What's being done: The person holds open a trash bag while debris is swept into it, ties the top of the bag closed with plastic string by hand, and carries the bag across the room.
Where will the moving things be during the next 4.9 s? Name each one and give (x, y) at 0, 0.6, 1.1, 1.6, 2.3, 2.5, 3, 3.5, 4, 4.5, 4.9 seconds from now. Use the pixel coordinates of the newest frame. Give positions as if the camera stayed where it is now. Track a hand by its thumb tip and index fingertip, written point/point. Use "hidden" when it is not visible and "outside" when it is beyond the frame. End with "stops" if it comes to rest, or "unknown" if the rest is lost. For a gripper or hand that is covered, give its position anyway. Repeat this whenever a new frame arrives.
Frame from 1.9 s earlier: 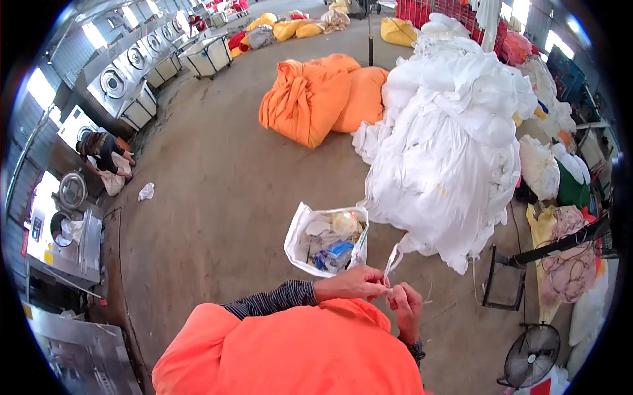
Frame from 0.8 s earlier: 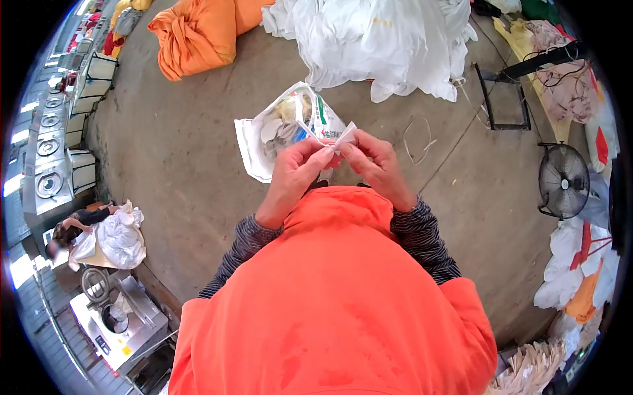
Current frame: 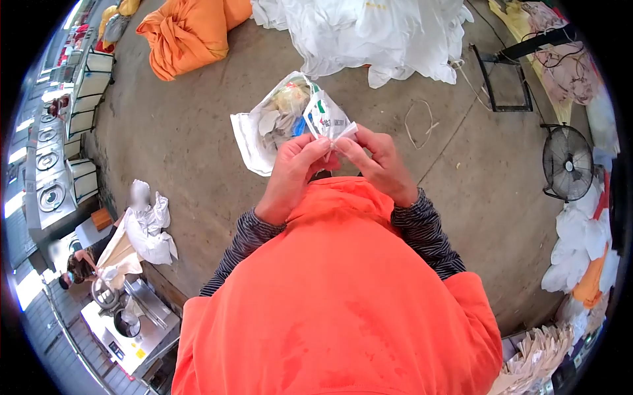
white plastic tying string: (336, 134) (380, 154) (392, 171) (354, 207) (353, 209) (320, 197) (367, 187) (424, 183) (344, 139) (217, 198) (277, 156)
left hand: (323, 139)/(331, 145) (341, 156)/(347, 165) (340, 173)/(336, 173) (291, 205)/(291, 200) (294, 188)/(299, 179) (239, 186)/(243, 169) (160, 208)/(169, 207) (176, 215)/(176, 207) (315, 190)/(303, 161) (180, 216)/(190, 224) (181, 198)/(184, 196)
right hand: (347, 142)/(343, 148) (455, 125)/(450, 147) (448, 141)/(450, 125) (407, 235)/(396, 239) (394, 213)/(366, 254) (411, 205)/(393, 234) (523, 168)/(513, 187) (587, 212)/(577, 219) (374, 170)/(371, 172) (226, 210)/(235, 201) (298, 133)/(286, 142)

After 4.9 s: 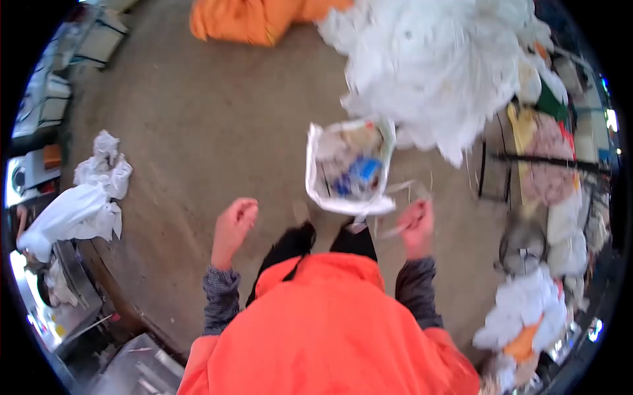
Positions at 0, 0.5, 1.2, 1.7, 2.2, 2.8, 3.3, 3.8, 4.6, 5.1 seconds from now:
white woven trash sack with green label: (349, 166) (346, 167) (350, 140) (320, 88) (302, 88) (305, 77) (296, 82) (308, 68) (327, 80) (346, 86)
white plastic tying string: (398, 209) (401, 201) (393, 157) (373, 80) (336, 83) (335, 80) (337, 75) (354, 93) (380, 125) (364, 131)
left hand: (254, 210)/(256, 206) (322, 180)/(305, 173) (312, 119)/(308, 130) (276, 84)/(280, 94) (280, 91)/(275, 95) (304, 94)/(299, 81) (271, 101)/(270, 105) (298, 87)/(301, 98) (237, 112)/(237, 115) (249, 130)/(250, 133)
right hand: (429, 201)/(420, 205) (382, 198)/(376, 209) (383, 150)/(377, 153) (361, 77)/(358, 81) (326, 85)/(323, 95) (327, 81)/(323, 90) (316, 88)/(330, 96) (351, 64)/(349, 70) (380, 129)/(375, 138) (343, 115)/(338, 127)

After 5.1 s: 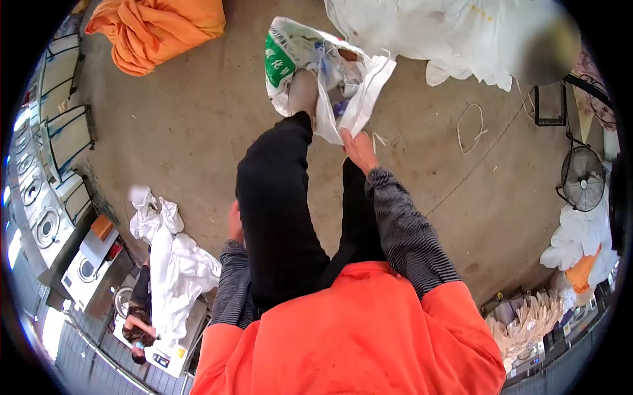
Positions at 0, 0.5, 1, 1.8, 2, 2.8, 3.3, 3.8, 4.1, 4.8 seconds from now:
white woven trash sack with green label: (329, 79) (317, 85) (330, 88) (324, 94) (328, 94) (305, 76) (296, 63) (288, 64) (271, 69) (260, 77)
white plastic tying string: (379, 140) (374, 142) (404, 157) (405, 166) (408, 161) (347, 97) (345, 73) (342, 48) (326, 59) (304, 62)
left hand: (247, 201)/(250, 199) (261, 240)/(262, 236) (253, 235)/(255, 232) (236, 175)/(237, 170) (246, 134)/(238, 126) (285, 96)/(287, 95) (301, 99)/(287, 88) (288, 85)/(281, 86) (281, 88)/(274, 81) (291, 90)/(281, 87)
right hand: (343, 132)/(343, 143) (339, 138)/(341, 151) (361, 152)/(359, 155) (363, 150)/(359, 152) (369, 156)/(365, 151) (296, 110)/(304, 97) (289, 104)/(290, 94) (327, 74)/(324, 58) (301, 103)/(299, 95) (307, 90)/(309, 79)

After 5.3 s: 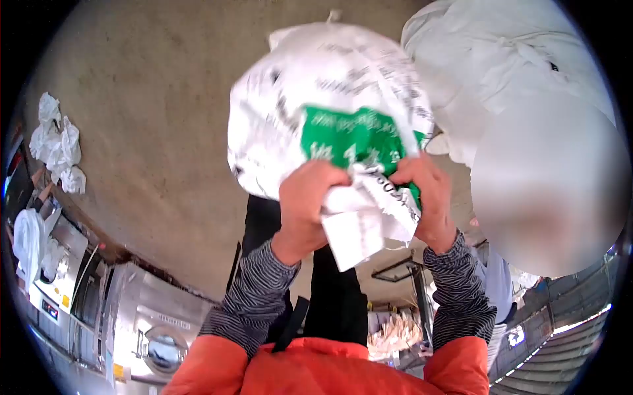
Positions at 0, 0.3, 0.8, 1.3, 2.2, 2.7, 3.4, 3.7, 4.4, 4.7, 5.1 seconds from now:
white woven trash sack with green label: (329, 123) (330, 105) (331, 100) (344, 100) (352, 119) (349, 117) (363, 113) (360, 111) (377, 116) (367, 108) (354, 91)
white plastic tying string: (405, 123) (392, 55) (398, 55) (408, 105) (415, 186) (409, 177) (400, 164) (388, 137) (387, 136) (429, 171) (270, 116)
left hand: (368, 204)/(344, 184) (363, 184)/(350, 164) (380, 190)/(374, 102) (363, 164)/(375, 118) (357, 165)/(371, 133) (367, 169)/(369, 138) (365, 160)/(374, 137) (362, 151)/(362, 134) (369, 152)/(367, 136) (367, 153)/(367, 138) (354, 164)/(362, 139)
right hand: (386, 191)/(398, 176) (353, 195)/(378, 136) (343, 163)/(365, 139) (351, 152)/(357, 145) (415, 179)/(420, 165) (366, 169)/(371, 151) (381, 165)/(379, 161) (370, 159)/(372, 157) (373, 159)/(373, 153) (449, 152)/(438, 152) (357, 142)/(343, 140)

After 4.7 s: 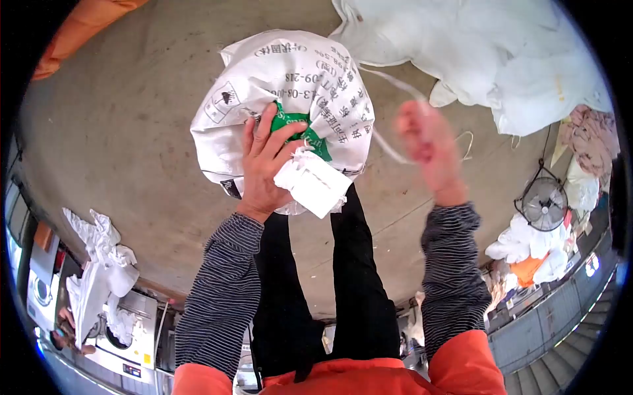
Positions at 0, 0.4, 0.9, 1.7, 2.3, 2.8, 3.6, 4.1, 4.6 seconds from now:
white woven trash sack with green label: (285, 114) (263, 104) (260, 119) (277, 124) (278, 135) (279, 119) (253, 135) (249, 137) (249, 140)
white plastic tying string: (396, 153) (139, 219) (261, 102) (311, 117) (323, 209) (219, 172) (229, 136) (245, 143) (302, 153)
left hand: (311, 164)/(303, 146) (303, 181)/(298, 151) (306, 175)/(299, 144) (303, 171)/(320, 120) (305, 175)/(312, 114) (252, 156)/(247, 138) (290, 171)/(286, 125) (290, 168)/(286, 147) (279, 193)/(269, 164)
right hand: (412, 115)/(400, 120) (214, 201)/(218, 195) (300, 126)/(288, 113) (321, 145)/(306, 128) (317, 222)/(321, 221) (170, 250)/(161, 227) (304, 226)/(299, 207) (216, 128)/(231, 127) (351, 116)/(344, 120)

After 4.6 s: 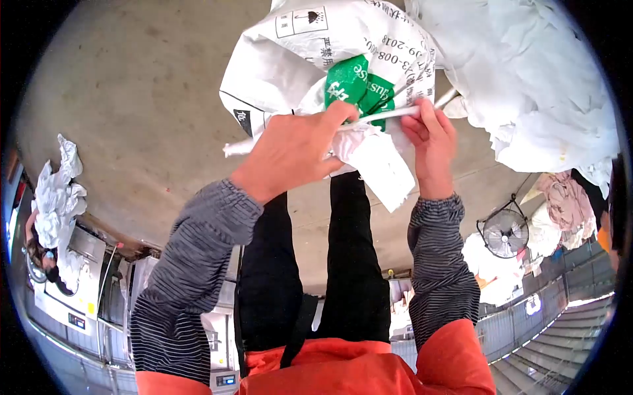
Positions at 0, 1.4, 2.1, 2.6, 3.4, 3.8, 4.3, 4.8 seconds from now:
white woven trash sack with green label: (331, 81) (353, 59) (356, 80) (358, 93) (351, 92) (331, 85) (302, 71) (319, 93)
white plastic tying string: (376, 118) (423, 67) (364, 116) (358, 176) (252, 120) (233, 89) (214, 56) (353, 111)
left hand: (343, 149)/(349, 115) (378, 81)/(359, 91) (325, 158)/(333, 146) (354, 138)/(339, 133) (343, 135)/(349, 137) (342, 139)/(345, 137) (336, 151)/(341, 138) (328, 159)/(328, 157)
right hand: (430, 104)/(416, 102) (418, 86)/(407, 104) (408, 106)/(406, 118) (317, 200)/(322, 189) (158, 134)/(162, 121) (245, 219)/(238, 200) (265, 110)/(278, 94) (379, 90)/(385, 93)

